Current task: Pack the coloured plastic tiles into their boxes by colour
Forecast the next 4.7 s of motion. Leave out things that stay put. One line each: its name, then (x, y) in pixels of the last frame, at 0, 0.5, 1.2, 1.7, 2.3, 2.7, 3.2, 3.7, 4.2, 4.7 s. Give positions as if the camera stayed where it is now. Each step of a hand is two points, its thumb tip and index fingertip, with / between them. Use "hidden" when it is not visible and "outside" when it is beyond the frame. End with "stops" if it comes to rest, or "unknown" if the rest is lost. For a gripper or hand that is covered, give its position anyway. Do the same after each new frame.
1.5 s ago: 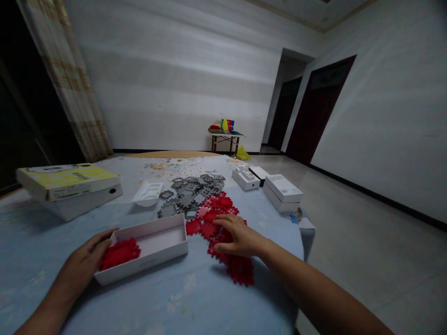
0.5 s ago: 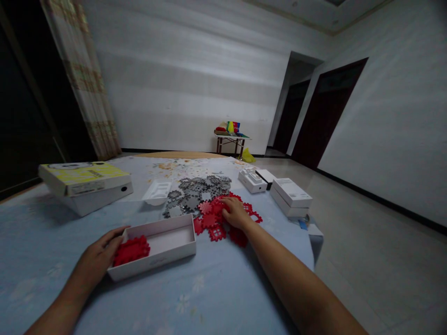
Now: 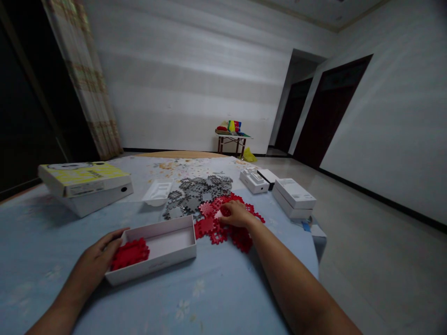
bunch of red plastic tiles: (221, 213) (224, 209) (231, 208) (222, 221) (206, 225) (206, 223) (218, 218) (218, 219) (163, 226) (140, 252)
right hand: (220, 220)/(221, 211) (223, 210)/(220, 202) (230, 211)/(235, 202) (226, 235)/(218, 213) (214, 240)/(199, 215) (212, 237)/(201, 214) (227, 228)/(215, 209) (226, 230)/(215, 211) (181, 238)/(169, 210) (165, 263)/(148, 247)

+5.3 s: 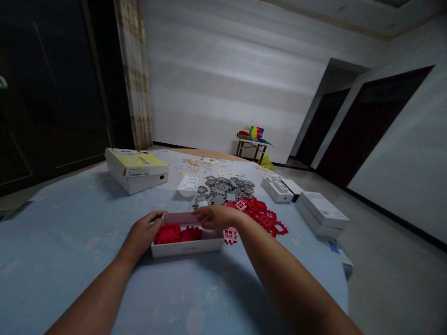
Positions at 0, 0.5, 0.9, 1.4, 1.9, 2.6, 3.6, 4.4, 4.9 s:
bunch of red plastic tiles: hidden (228, 231) (226, 222) (221, 225) (234, 211) (234, 206) (228, 207) (189, 227) (188, 231)
left hand: (163, 218)/(167, 214) (162, 218)/(165, 215) (159, 218)/(162, 215) (154, 217)/(156, 215) (155, 218)/(158, 215) (155, 218)/(159, 215) (156, 218)/(161, 215) stops
right hand: (205, 227)/(191, 216) (234, 249)/(226, 227) (223, 227)/(229, 214) (218, 233)/(223, 221) (236, 221)/(239, 207) (234, 211)/(239, 197) (226, 214)/(231, 202) (191, 243)/(180, 217) (195, 223)/(192, 207)

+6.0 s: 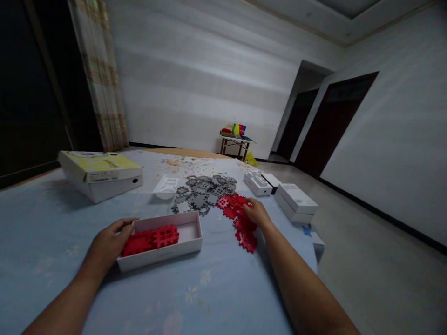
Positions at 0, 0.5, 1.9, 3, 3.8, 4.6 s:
bunch of red plastic tiles: (246, 210) hidden (245, 220) (236, 216) (238, 244) (235, 242)

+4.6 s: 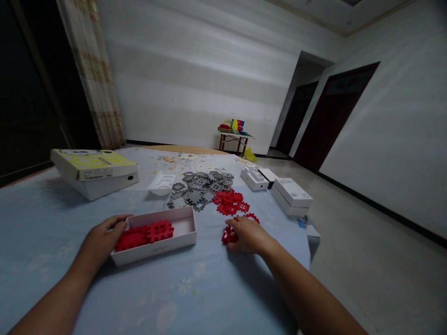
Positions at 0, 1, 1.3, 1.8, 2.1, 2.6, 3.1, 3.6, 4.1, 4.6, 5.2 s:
bunch of red plastic tiles: (230, 235) (182, 218) (180, 224) (180, 225) (182, 229) stops
right hand: (231, 249)/(226, 224) (184, 232)/(174, 209) (186, 235)/(175, 220) (187, 235)/(172, 223) (187, 230)/(174, 226) (163, 233)/(157, 220) (155, 243)/(152, 228) (173, 228)/(170, 207) (178, 234)/(174, 219) (183, 225)/(178, 225) (226, 200)/(226, 193)

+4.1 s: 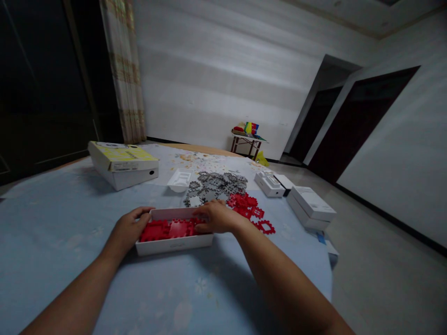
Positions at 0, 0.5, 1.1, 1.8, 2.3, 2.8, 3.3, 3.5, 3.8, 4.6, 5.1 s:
bunch of red plastic tiles: hidden hidden (240, 205) (237, 206) (237, 219) (235, 220) (238, 209) (238, 210) (242, 203) (239, 205) (202, 220)
right hand: (196, 231)/(192, 216) (200, 223)/(195, 223) (242, 203)/(242, 195) (239, 213)/(237, 205) (243, 222)/(240, 215) (232, 230)/(231, 215) (237, 209)/(238, 198) (235, 211)/(238, 201) (240, 208)/(241, 196) (238, 213)/(237, 195) (205, 232)/(196, 207)

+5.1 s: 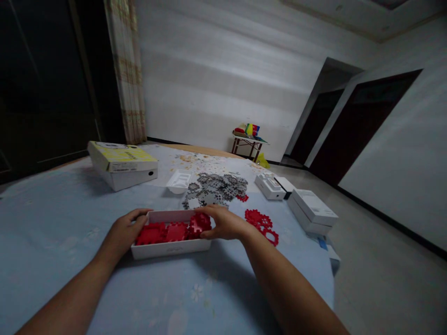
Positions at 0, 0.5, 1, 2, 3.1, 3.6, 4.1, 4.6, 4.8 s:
bunch of red plastic tiles: (242, 198) (242, 198) (242, 198) (242, 197) (245, 213) (254, 215) (254, 212) (251, 221) (250, 221)
right hand: (203, 236)/(194, 210) (198, 238)/(189, 223) (199, 229)/(194, 222) (243, 201)/(246, 194) (243, 216)/(244, 204) (252, 216)/(258, 205) (252, 213)/(257, 201) (250, 232)/(250, 219) (251, 229)/(250, 215)

